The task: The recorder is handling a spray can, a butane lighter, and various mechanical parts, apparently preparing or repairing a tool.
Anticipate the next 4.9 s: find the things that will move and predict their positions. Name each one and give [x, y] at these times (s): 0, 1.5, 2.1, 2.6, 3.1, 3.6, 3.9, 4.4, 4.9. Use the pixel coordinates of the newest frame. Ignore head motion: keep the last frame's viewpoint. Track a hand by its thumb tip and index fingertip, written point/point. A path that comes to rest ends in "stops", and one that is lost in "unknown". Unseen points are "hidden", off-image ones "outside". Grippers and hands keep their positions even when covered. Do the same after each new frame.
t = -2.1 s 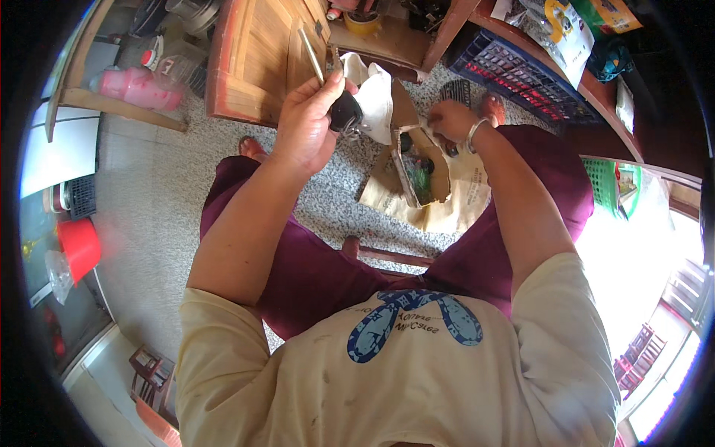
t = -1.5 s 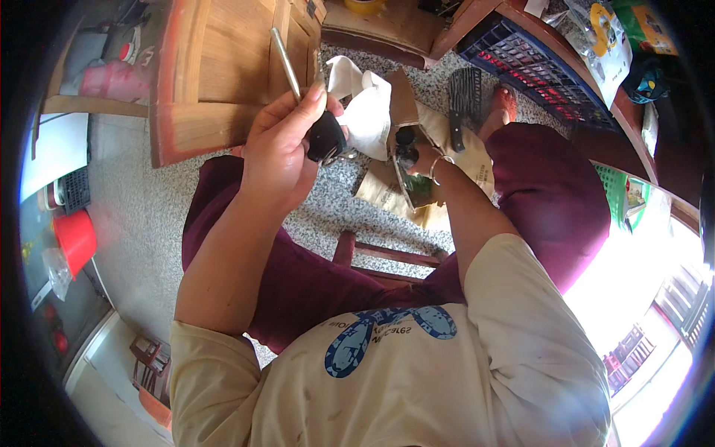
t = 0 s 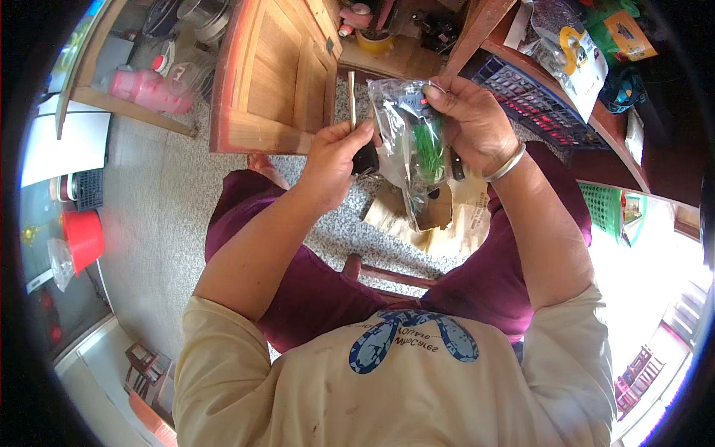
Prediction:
bunch of keys with black fob and metal rod: [363, 154] [336, 154] [340, 148] [357, 137] [334, 158] [333, 154] [328, 155] [355, 148] [354, 159]
clear plastic bag with green lighter: [411, 140] hidden [424, 199] stops
round black plastic base: hidden hidden hidden hidden hidden hidden hidden [442, 178] [443, 131]
small torn cardboard box: [431, 205] [431, 205] [431, 205] [431, 205] [431, 205] [420, 185] [413, 194] [431, 195] [431, 195]
left hand: [367, 125]/[375, 136] [330, 120]/[342, 131] [330, 116]/[344, 125] [333, 115]/[343, 126] [330, 127]/[341, 137] [328, 125]/[339, 133] [329, 122]/[341, 132] [356, 113]/[367, 129] [375, 122]/[379, 135]
right hand: [429, 91]/[422, 86] [416, 180]/[416, 173] [420, 174]/[421, 170] [433, 183]/[429, 179] [402, 188]/[410, 182] [407, 180]/[412, 183] [410, 185]/[415, 185] [444, 174]/[447, 166] [447, 131]/[436, 116]

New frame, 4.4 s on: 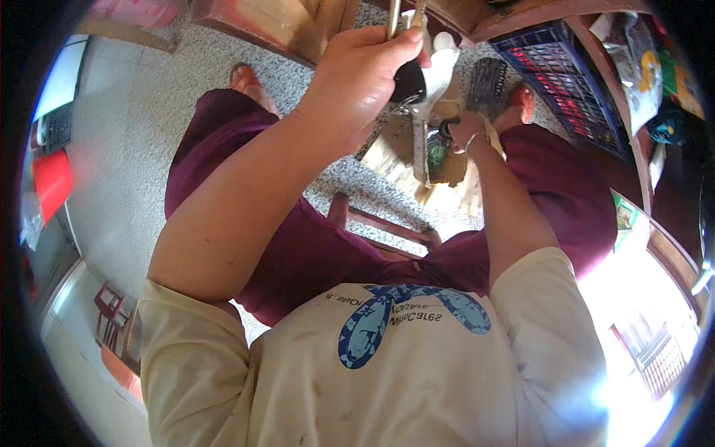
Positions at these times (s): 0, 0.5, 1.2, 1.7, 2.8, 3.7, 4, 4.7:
bunch of keys with black fob and metal rod: [408, 78] [400, 92] [415, 72] [398, 61] [402, 60] [418, 63] [413, 61] [393, 59]
clear plastic bag with green lighter: [436, 154] [436, 154] [436, 154] [436, 154] [436, 154] [436, 154] [436, 154] [421, 156]
round black plastic base: hidden [491, 88] [468, 86] [445, 67] [441, 73] [455, 75] [447, 76] [430, 72]
round black plastic base: [449, 130] [494, 87] [474, 88] [482, 75] [469, 68] [459, 73] [451, 74] [432, 67]
left hand: [424, 34]/[430, 59] [444, 53]/[437, 70] [454, 78]/[439, 94] [430, 63]/[420, 78] [427, 70]/[418, 83] [453, 80]/[437, 89] [446, 82]/[435, 85] [436, 74]/[433, 80]
right hand: [452, 126]/[456, 119] [500, 89]/[487, 69] [484, 87]/[467, 65] [502, 81]/[483, 55] [499, 74]/[481, 64] [485, 84]/[465, 63] [481, 79]/[462, 62] [437, 154]/[435, 125]

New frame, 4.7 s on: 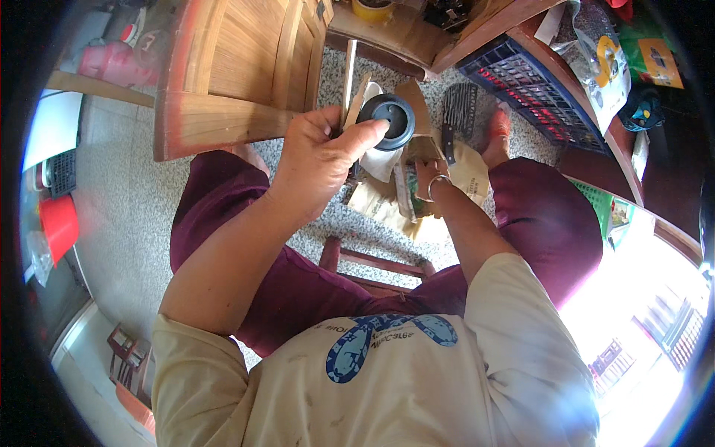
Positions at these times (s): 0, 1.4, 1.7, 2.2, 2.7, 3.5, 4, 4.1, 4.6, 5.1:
bunch of keys with black fob and metal rod: [350, 117] [365, 140] [359, 142] [362, 148] [362, 151] [362, 156] [361, 155] [359, 155] [383, 133] [387, 131]
clear plastic bag with green lighter: [414, 190] [510, 113] [498, 101] [473, 111] [472, 114] [461, 109] [464, 100] [478, 97] [432, 153] [421, 163]
round black plastic base: [385, 124] [402, 146] [401, 132] [400, 140] hidden hidden [403, 127] [404, 128] [405, 131] [406, 134]
round black plastic base: [387, 120] [405, 141] [404, 128] [402, 135] hidden hidden [405, 121] [407, 124] hidden hidden
left hand: [390, 126]/[391, 131] [399, 144]/[397, 147] [391, 124]/[391, 132] [396, 129]/[395, 137] unknown
right hand: [430, 187]/[426, 158] [557, 130]/[532, 96] [547, 122]/[517, 86] [524, 124]/[501, 96] [517, 121]/[502, 87] [494, 119]/[490, 86] [507, 103]/[479, 84] [524, 103]/[486, 81] [483, 133]/[453, 104] [466, 148]/[436, 111]

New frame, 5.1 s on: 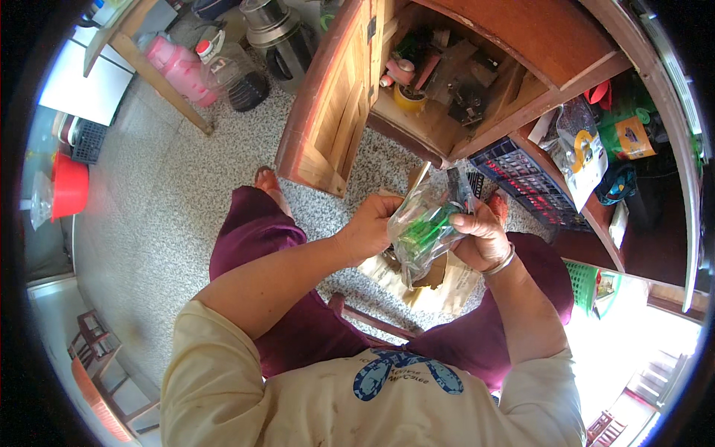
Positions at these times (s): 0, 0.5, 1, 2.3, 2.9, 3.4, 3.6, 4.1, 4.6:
bunch of keys with black fob and metal rod: [407, 203] [393, 217] [387, 212] [386, 213] [376, 204] [389, 228] [382, 220] stops
clear plastic bag with green lighter: [429, 226] [452, 184] [411, 156] [416, 262] stops
round black plastic base: [419, 208] [420, 210] [412, 220] [412, 203] [401, 202] [409, 229] [405, 215] [403, 211] [404, 204]
round black plastic base: hidden hidden hidden [434, 172] [387, 173] [450, 237] [450, 254] [437, 264] [425, 274]
left hand: [422, 219]/[428, 216] [414, 197]/[413, 214] [407, 208]/[405, 222] [404, 189]/[404, 201] [399, 195]/[403, 207] [412, 218]/[407, 229] [401, 206]/[402, 216] [403, 201]/[405, 210] [401, 193]/[405, 202]
right hand: [459, 218]/[441, 193] [488, 184]/[465, 172] [431, 154]/[429, 145] [437, 253]/[438, 244] [417, 187]/[405, 189] [452, 238]/[447, 231] [454, 252]/[446, 249] [428, 270]/[427, 250] [434, 279]/[417, 276]

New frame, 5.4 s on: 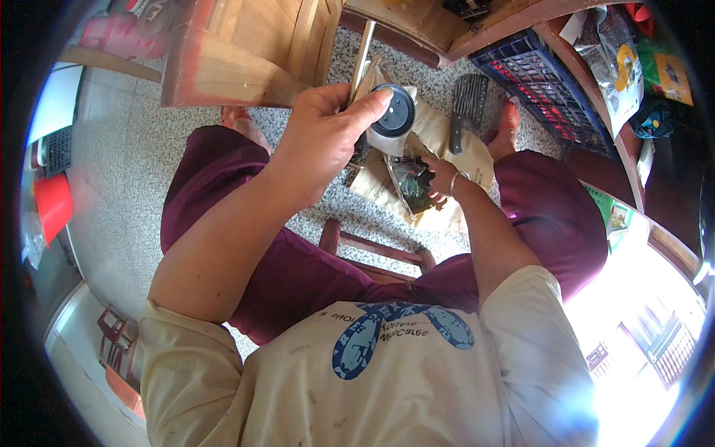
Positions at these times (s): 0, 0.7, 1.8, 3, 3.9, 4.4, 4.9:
bunch of keys with black fob and metal rod: [357, 129] [372, 139] [344, 137] [363, 127] [347, 139] [364, 145] [376, 150]
round black plastic base: [390, 111] [409, 141] [370, 105] [396, 97] [357, 70] [359, 76] [365, 96]
green torch lighter with black head: hidden outside [436, 11] [480, 56] [456, 45] [450, 49] [426, 70]
left hand: [383, 96]/[389, 112] [399, 132]/[392, 158] [342, 80]/[360, 113] [371, 66]/[390, 95] [358, 75]/[377, 91] [375, 87]/[384, 105] [390, 98]/[390, 116]
right hand: [432, 179]/[422, 156] outside [459, 17]/outside [474, 76]/[481, 37] [489, 40]/[469, 32] [449, 73]/[467, 26] [404, 104]/[426, 46]

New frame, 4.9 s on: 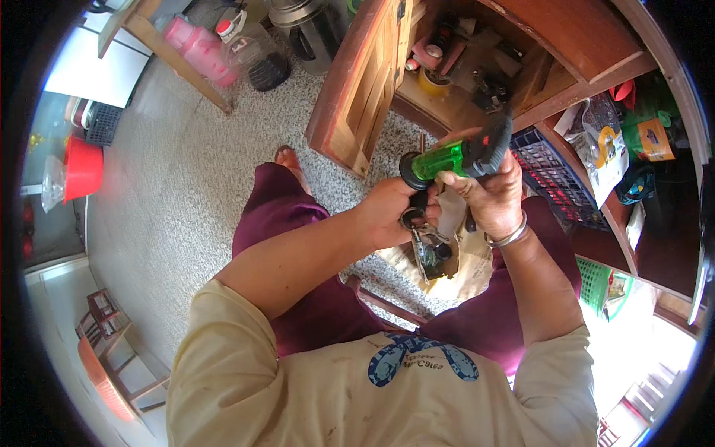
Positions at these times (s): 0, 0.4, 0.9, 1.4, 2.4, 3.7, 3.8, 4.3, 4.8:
bunch of keys with black fob and metal rod: [416, 209] [421, 205] [414, 200] [414, 197] [408, 195] [423, 192] [420, 193] [408, 193] [409, 195]
round black plastic base: [414, 170] [445, 167] [448, 176] [440, 170] [491, 165] [457, 160] [453, 165] [484, 159] [484, 170]
green torch lighter with black head: [456, 158] [473, 139] [482, 142] [484, 140] [494, 126] [493, 129] [485, 131] stops
left hand: [430, 174]/[428, 187] [436, 174]/[434, 185] [428, 154]/[446, 172] [421, 151]/[450, 166] [431, 162]/[442, 162] [442, 154]/[443, 166] [439, 156]/[440, 169] [427, 153]/[439, 163] [428, 156]/[440, 165]
right hand: [440, 179]/[458, 141] [485, 138]/[471, 126] [490, 147]/[478, 125] [477, 157]/[472, 131] [509, 130]/[489, 126] [498, 136]/[484, 125] [494, 137]/[480, 123] [504, 134]/[484, 130] [497, 135]/[477, 136]

